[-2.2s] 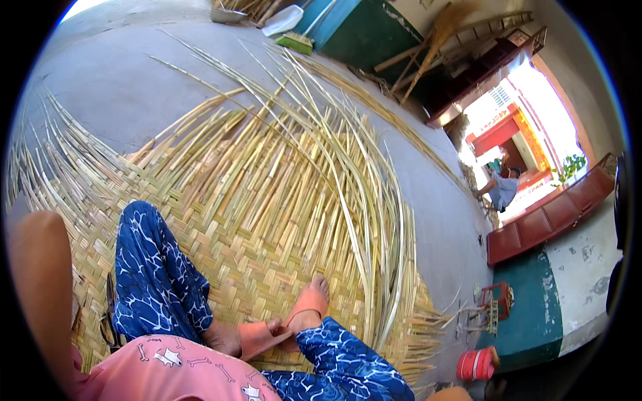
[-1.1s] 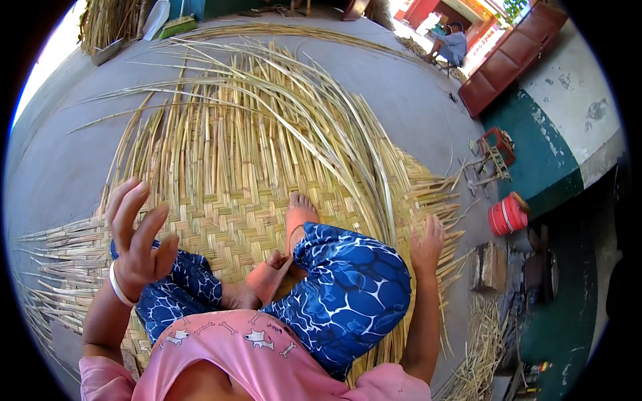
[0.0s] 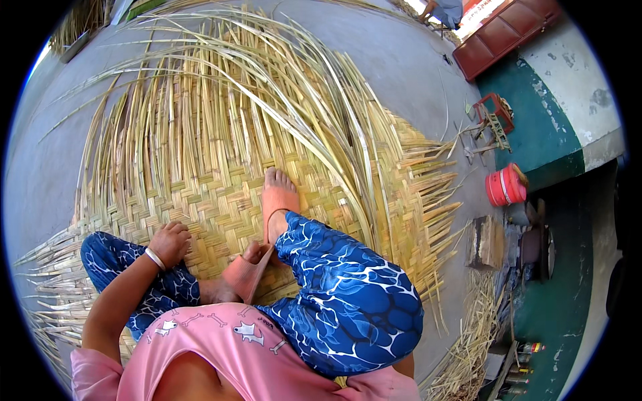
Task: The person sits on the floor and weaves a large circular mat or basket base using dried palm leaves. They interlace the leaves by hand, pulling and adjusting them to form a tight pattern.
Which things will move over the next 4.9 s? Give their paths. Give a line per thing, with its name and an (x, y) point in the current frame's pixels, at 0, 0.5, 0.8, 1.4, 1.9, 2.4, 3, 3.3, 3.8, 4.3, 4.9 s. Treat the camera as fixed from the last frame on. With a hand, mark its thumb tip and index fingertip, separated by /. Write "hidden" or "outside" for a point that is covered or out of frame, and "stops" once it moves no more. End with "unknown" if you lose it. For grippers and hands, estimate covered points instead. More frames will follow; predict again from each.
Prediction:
bundle of long loose dried leaf strips: (331, 135) (329, 126) (277, 106) (282, 114) (290, 84) (260, 67) (210, 70) (193, 68) (225, 72) (307, 116) (340, 130)
left hand: (187, 244)/(188, 237) (248, 212)/(244, 196) (307, 152)/(314, 160) (329, 165)/(325, 170) (266, 211)/(266, 214) (233, 236)/(236, 240) (166, 189)/(169, 194) (155, 202)/(157, 209) (165, 218)/(162, 216) (159, 221)/(156, 220) (158, 221)/(155, 219)

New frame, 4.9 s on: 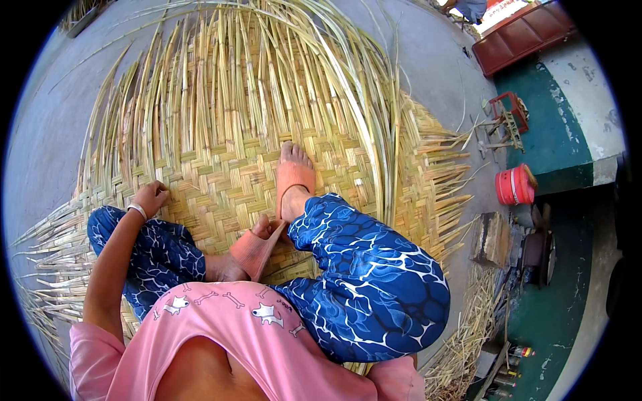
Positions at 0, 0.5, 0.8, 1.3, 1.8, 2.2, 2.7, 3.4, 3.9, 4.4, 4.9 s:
bundle of long loose dried leaf strips: (374, 108) (465, 127) (420, 128) (137, 41) stops
left hand: (165, 193)/(162, 190) (169, 194)/(166, 192) (171, 195)/(168, 193) (110, 186)/(108, 185) (112, 287)/(99, 288) (116, 289)/(102, 289) (113, 286)/(100, 287) (114, 288)/(102, 287) (107, 283)/(97, 282) (83, 199)/(80, 190) (78, 205)/(78, 205)
right hand: (287, 155)/(290, 146) (328, 173)/(331, 164) (307, 163)/(308, 154) (284, 158)/(285, 148) (262, 121)/(246, 99) (157, 173)/(149, 161) (163, 177)/(154, 167) (155, 159)/(153, 160) (158, 174)/(153, 166) (175, 195)/(162, 182) (172, 200)/(160, 187)

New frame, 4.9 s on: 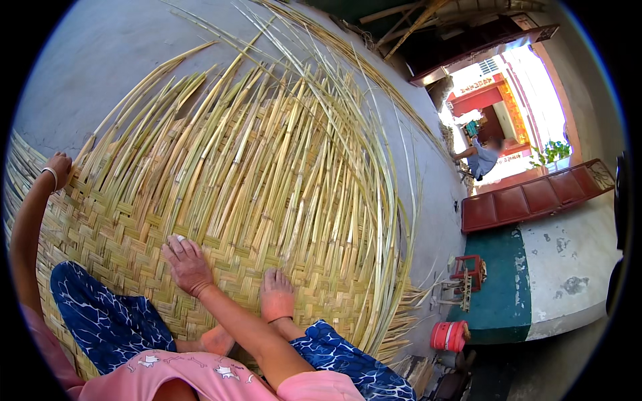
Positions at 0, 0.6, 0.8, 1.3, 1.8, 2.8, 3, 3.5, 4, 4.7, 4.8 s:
left hand: (65, 170)/(65, 170) (49, 179)/(50, 176) (59, 160)/(61, 158) (77, 104)/(81, 107) (77, 90)/(79, 94) (66, 105)/(67, 107) (67, 105)/(68, 108) (62, 109)/(66, 110) (66, 105)/(69, 106) (61, 103)/(67, 102) (63, 95)/(68, 90)
right hand: (174, 265)/(167, 245) (169, 265)/(162, 244) (178, 263)/(170, 243) (175, 240)/(171, 225) (172, 156)/(177, 147) (168, 179)/(169, 181) (165, 192)/(172, 183) (209, 150)/(208, 151) (190, 179)/(190, 182) (153, 203)/(149, 194) (152, 206)/(145, 197)

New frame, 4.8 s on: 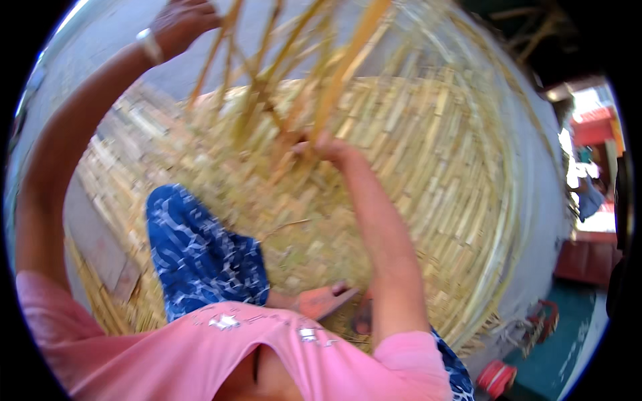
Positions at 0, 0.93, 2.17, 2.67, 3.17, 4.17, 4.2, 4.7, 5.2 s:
long pale dried leaf strip: hidden (378, 48) (165, 177) (172, 176) (175, 143) (210, 211) (203, 201) (177, 141) (177, 141)
left hand: (195, 25)/(202, 23) (316, 150)/(316, 157) unknown
right hand: (290, 151)/(283, 142) (326, 154)/(330, 171) (273, 178)/(278, 172) (312, 144)/(310, 157) (318, 151)/(319, 156) (331, 139)/(324, 141) (330, 138)/(323, 141) (336, 134)/(325, 145) (348, 135)/(324, 138)

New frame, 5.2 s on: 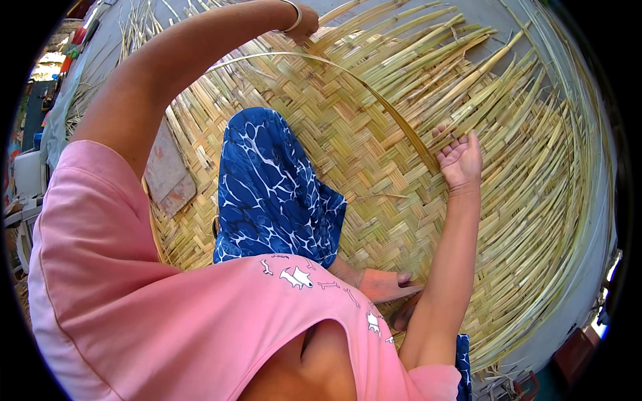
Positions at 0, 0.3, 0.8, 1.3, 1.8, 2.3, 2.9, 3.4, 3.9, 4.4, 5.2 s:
long pale dried leaf strip: (291, 54) (291, 54) (291, 54) (291, 54) (291, 54) (291, 54) (313, 47) (338, 60) (411, 51) (357, 40) (339, 42)
long tan dried leaf strip: hidden hidden hidden hidden (610, 153) (423, 288) (404, 317) (404, 317) (404, 317) hidden hidden
left hand: (299, 43)/(301, 36) (328, 21)/(324, 13) outside outside (385, 4)/outside (370, 144)/(359, 160) (419, 149)/(423, 141) (422, 147)/(413, 135) (421, 145)/(414, 136) (419, 148)/(415, 139) (408, 144)/(403, 141)
right hand: (472, 132)/(449, 124) (460, 125)/(439, 120) (455, 117)/(446, 105) (431, 126)/(424, 117) (417, 111)/(417, 107) (441, 122)/(441, 134) (435, 117)/(437, 127) (436, 111)/(437, 116) (442, 118)/(442, 129) (443, 121)/(440, 128) (454, 135)/(446, 144)

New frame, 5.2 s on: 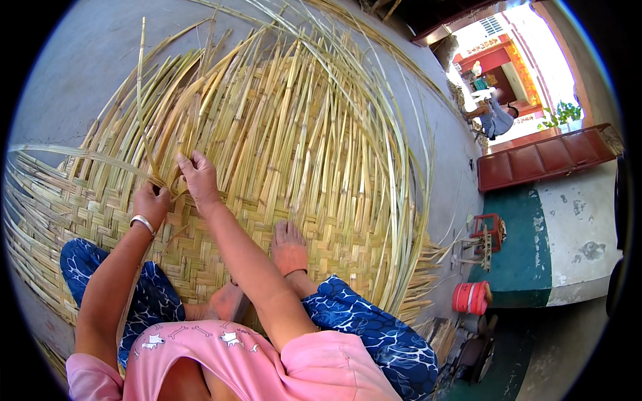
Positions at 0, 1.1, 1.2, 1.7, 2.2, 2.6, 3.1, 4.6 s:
long pale dried leaf strip: (85, 154) (90, 304) (91, 304) (95, 300) (107, 296) (101, 313) (70, 294) (70, 294)
long tan dried leaf strip: hidden (80, 186) (85, 209) (121, 300) (142, 315) (146, 317) (100, 269) (85, 179)
left hand: (163, 188)/(162, 189) (147, 213)/(146, 201) (139, 191)/(135, 179) (151, 233)/(137, 237) (160, 251)/(152, 249) (160, 250)/(152, 249) (85, 177)/(82, 178) (68, 116)/(70, 114)
right hand: (179, 155)/(181, 165) (137, 184)/(139, 185) (139, 181)/(138, 187) (159, 163)/(162, 166) (185, 147)/(190, 150) (151, 177)/(156, 174) (160, 176)/(168, 174) (179, 144)/(172, 153)

